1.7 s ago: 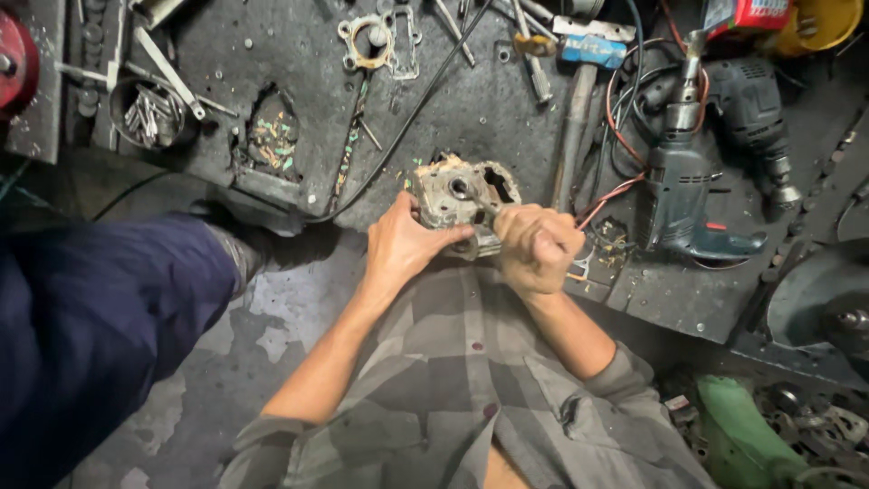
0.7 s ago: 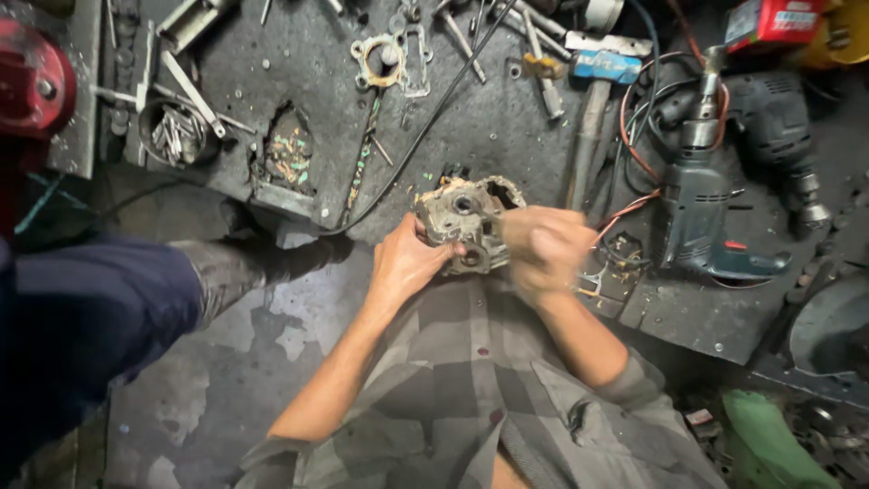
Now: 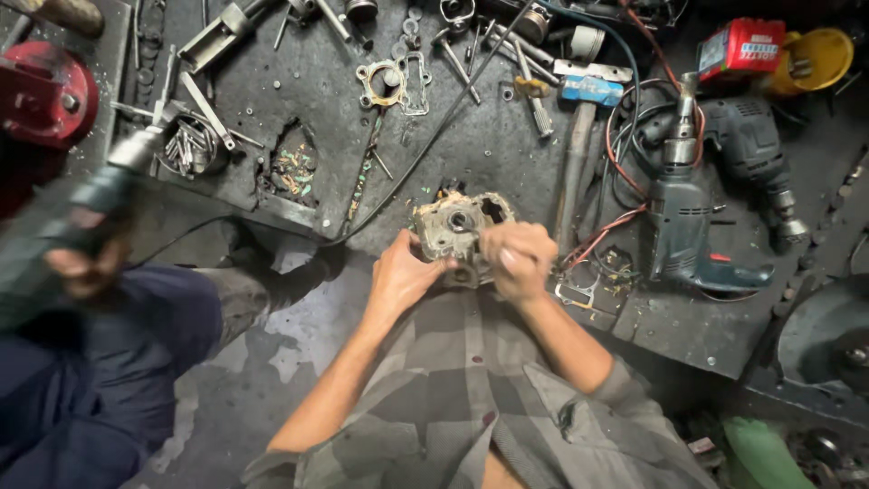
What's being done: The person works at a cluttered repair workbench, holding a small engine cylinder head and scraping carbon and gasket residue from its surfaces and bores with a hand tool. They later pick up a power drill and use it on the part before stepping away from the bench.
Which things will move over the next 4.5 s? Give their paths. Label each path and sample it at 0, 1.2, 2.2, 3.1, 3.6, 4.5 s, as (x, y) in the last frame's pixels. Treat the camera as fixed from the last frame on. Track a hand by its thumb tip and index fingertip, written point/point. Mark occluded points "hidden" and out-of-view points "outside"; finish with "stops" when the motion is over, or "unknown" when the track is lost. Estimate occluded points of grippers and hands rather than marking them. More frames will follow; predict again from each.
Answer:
finned metal engine cylinder head: (462, 231) (471, 253) (471, 260) (471, 253) (477, 242) (478, 240)
green-handled screwdriver: (479, 235) (516, 234) (532, 236) (529, 246) (525, 245) (521, 243)
left hand: (457, 263)/(419, 249) (465, 282)/(434, 253) (465, 289)/(434, 259) (466, 283)/(430, 254) (474, 252)/(436, 235) (477, 250)/(436, 231)
right hand: (506, 260)/(515, 266) (575, 220)/(572, 235) (594, 211)/(589, 230) (592, 230)/(585, 247) (600, 246)/(576, 269) (601, 223)/(581, 246)

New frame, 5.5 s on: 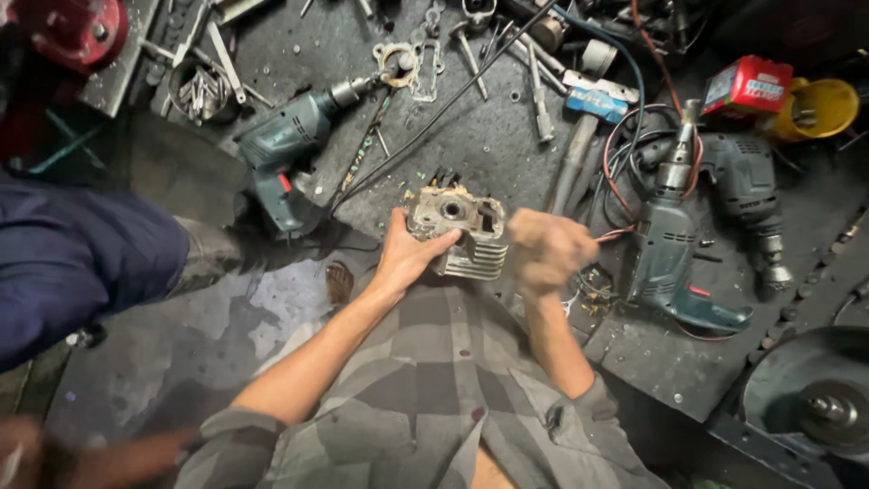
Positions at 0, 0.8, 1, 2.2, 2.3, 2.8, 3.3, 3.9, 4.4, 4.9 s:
green-handled screwdriver: (505, 230) (486, 222) (534, 246) (447, 229) (448, 237) (433, 233) (433, 224) (436, 228) (452, 229) (454, 221)
left hand: (456, 234)/(422, 212) (455, 235)/(423, 213) (454, 235)/(421, 214) (454, 243)/(422, 216) (454, 246)/(421, 218) (444, 249)/(423, 214) (450, 250)/(422, 216) stops
right hand: (561, 228)/(537, 252) (526, 231)/(526, 226) (563, 245)/(561, 231) (438, 263)/(447, 273) (424, 284)/(438, 289) (406, 289)/(418, 292) (406, 273)/(418, 279) (412, 278)/(418, 281) (445, 286)/(456, 295) (452, 278)/(476, 286)

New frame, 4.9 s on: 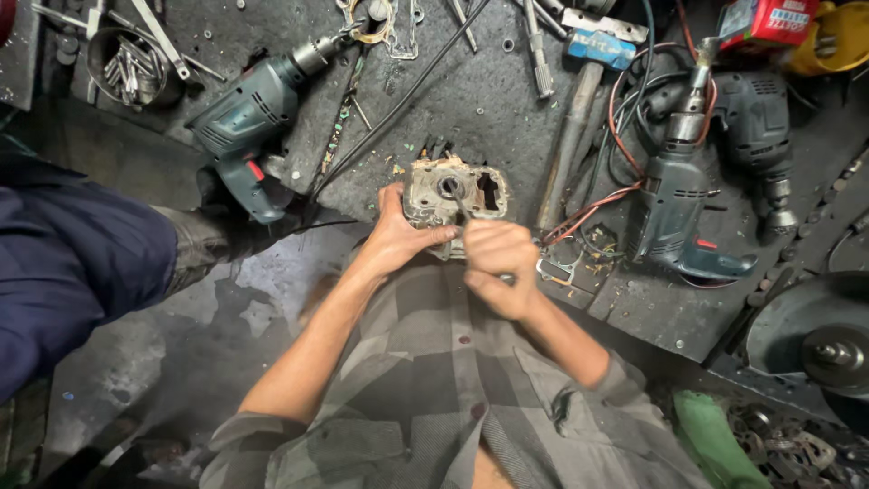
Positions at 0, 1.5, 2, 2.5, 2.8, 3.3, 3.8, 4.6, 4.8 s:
finned metal engine cylinder head: (454, 198) (457, 208) (450, 222) (441, 218) (446, 218) (451, 220) (469, 225) (494, 237) (488, 251)
green-handled screwdriver: (466, 216) (534, 201) (507, 219) (487, 220) (479, 203) (511, 211) (603, 261) (573, 278) (557, 283)
left hand: (454, 231)/(410, 186) (453, 234)/(416, 194) (447, 259)/(406, 217) (441, 258)/(403, 221) (443, 256)/(402, 218) (448, 263)/(405, 214) (452, 280)/(431, 236) (479, 256)/(448, 198) (464, 286)/(434, 213)
right hand: (472, 283)/(496, 284) (591, 241)/(582, 240) (571, 236)/(568, 233) (535, 219)/(512, 212) (521, 167)/(513, 183) (573, 183)/(558, 202) (699, 293)/(664, 295) (626, 336)/(608, 337) (609, 324)/(594, 328)

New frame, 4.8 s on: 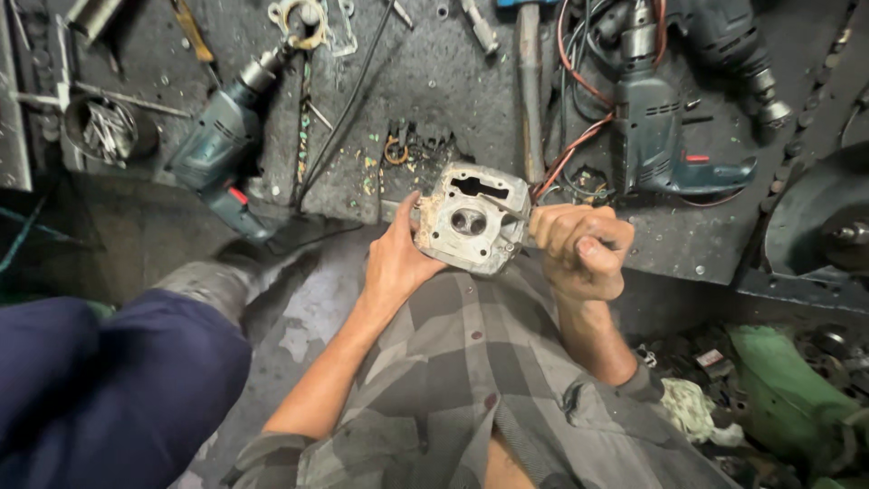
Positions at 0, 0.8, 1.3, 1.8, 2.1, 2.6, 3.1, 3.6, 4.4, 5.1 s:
finned metal engine cylinder head: (471, 219) (481, 186) (477, 184) (470, 189) (466, 191) (475, 197) (463, 198) stops
green-handled screwdriver: (527, 224) (543, 240) (523, 221) (480, 208) (472, 215) (513, 231) (462, 223) (499, 221) (462, 194) (463, 199)
left hand: (455, 258)/(411, 195) (479, 239)/(414, 172) (482, 234)/(421, 167) (469, 239)/(414, 171) (460, 240)/(409, 174) (466, 241)/(418, 176) (458, 241)/(409, 172) (449, 234)/(403, 168) (446, 235)/(409, 165) (453, 235)/(411, 161)
right hand: (584, 250)/(576, 261) (626, 286)/(616, 282) (576, 258)/(573, 251) (561, 208)/(562, 224) (546, 223)/(548, 235) (552, 266)/(550, 267) (518, 229)/(523, 235) (558, 241)/(558, 247) (526, 193)/(520, 203) (517, 228)/(534, 231)

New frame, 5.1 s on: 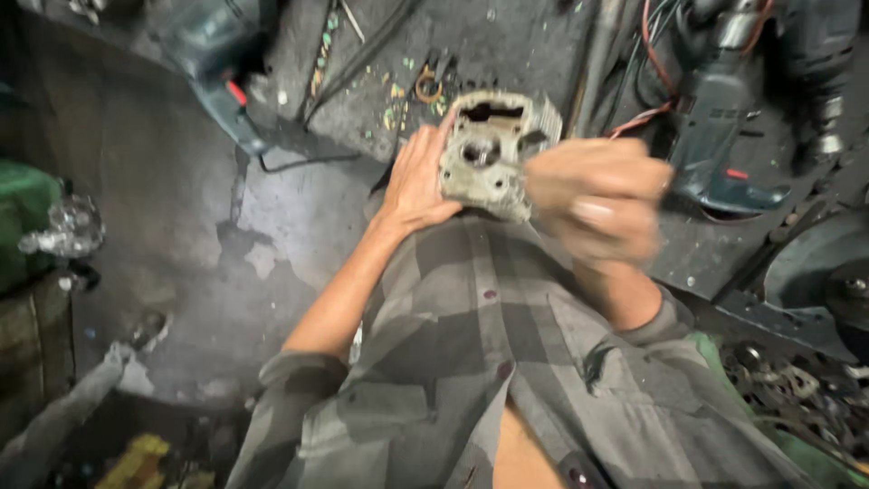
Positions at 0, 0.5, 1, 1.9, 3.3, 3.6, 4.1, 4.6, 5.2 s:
finned metal engine cylinder head: (494, 152) (491, 137) (495, 146) (483, 134) (488, 116) (485, 115) (488, 125) (485, 115) (494, 124)
green-handled screwdriver: (520, 168) (508, 156) (556, 168) (622, 196) (570, 147) (568, 118) (601, 121) (586, 138) (585, 134)
left hand: (472, 196)/(450, 103) (460, 185)/(441, 98) (464, 189)/(445, 98) (445, 174)/(443, 89) (451, 168)/(434, 87) (450, 167)/(430, 87) (460, 172)/(436, 86) (446, 169)/(430, 91) (459, 175)/(442, 83)
right hand: (578, 218)/(584, 221) (560, 180)/(558, 184) (630, 209)/(621, 207) (724, 250)/(695, 250) (678, 172)/(645, 181) (710, 106)/(679, 97) (746, 72)/(704, 112) (713, 164)/(677, 175) (737, 101)/(693, 141)

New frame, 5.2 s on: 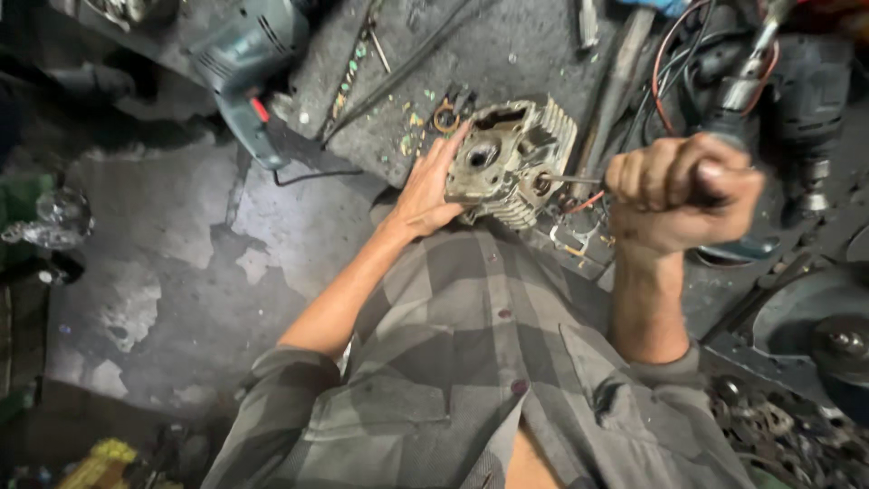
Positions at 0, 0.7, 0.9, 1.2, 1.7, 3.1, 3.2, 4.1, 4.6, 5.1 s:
finned metal engine cylinder head: (509, 160) (512, 119) (521, 82) (528, 99) (539, 145) (481, 137) (469, 130) (483, 148) (468, 150) (475, 156)
green-handled screwdriver: (600, 182) (765, 253) (724, 251) (710, 227) (688, 216) (541, 175) (507, 180) (581, 170) (608, 192) (610, 187)
left hand: (471, 205)/(462, 118) (465, 153)/(480, 65) (448, 150)/(538, 61) (492, 133)/(568, 151) (488, 178)/(559, 200) (478, 145)/(453, 97) (468, 119)/(444, 77) (479, 171)/(449, 120) (460, 168)/(431, 121) (468, 184)/(442, 133)
right hand: (746, 169)/(702, 199) outside/(862, 301) outside/(816, 289) outside/(796, 262) (855, 226)/(775, 245) (555, 265)/(571, 255) (520, 263)/(542, 249) (727, 199)/(665, 199) (689, 218)/(648, 217) (725, 238)/(679, 238)

